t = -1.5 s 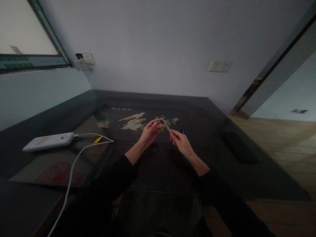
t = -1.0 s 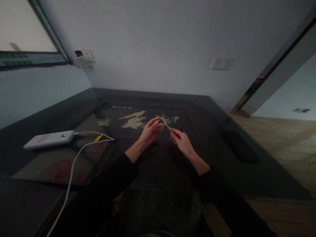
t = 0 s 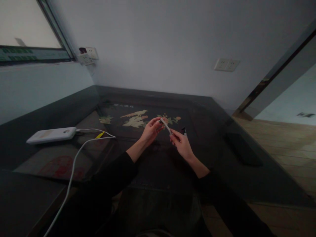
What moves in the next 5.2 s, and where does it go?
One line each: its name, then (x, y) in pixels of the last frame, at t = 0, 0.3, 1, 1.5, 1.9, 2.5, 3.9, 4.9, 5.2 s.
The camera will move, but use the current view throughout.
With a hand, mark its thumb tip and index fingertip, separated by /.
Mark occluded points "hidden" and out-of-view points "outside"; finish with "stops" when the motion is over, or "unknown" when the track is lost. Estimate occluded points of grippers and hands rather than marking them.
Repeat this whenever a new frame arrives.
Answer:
right hand: (170, 135)/(167, 129) (168, 136)/(165, 131) (166, 138)/(163, 132) (169, 135)/(166, 131) (165, 139)/(161, 134) (169, 136)/(166, 131) (165, 138)/(160, 135) (165, 139)/(160, 135) (168, 136)/(163, 133)

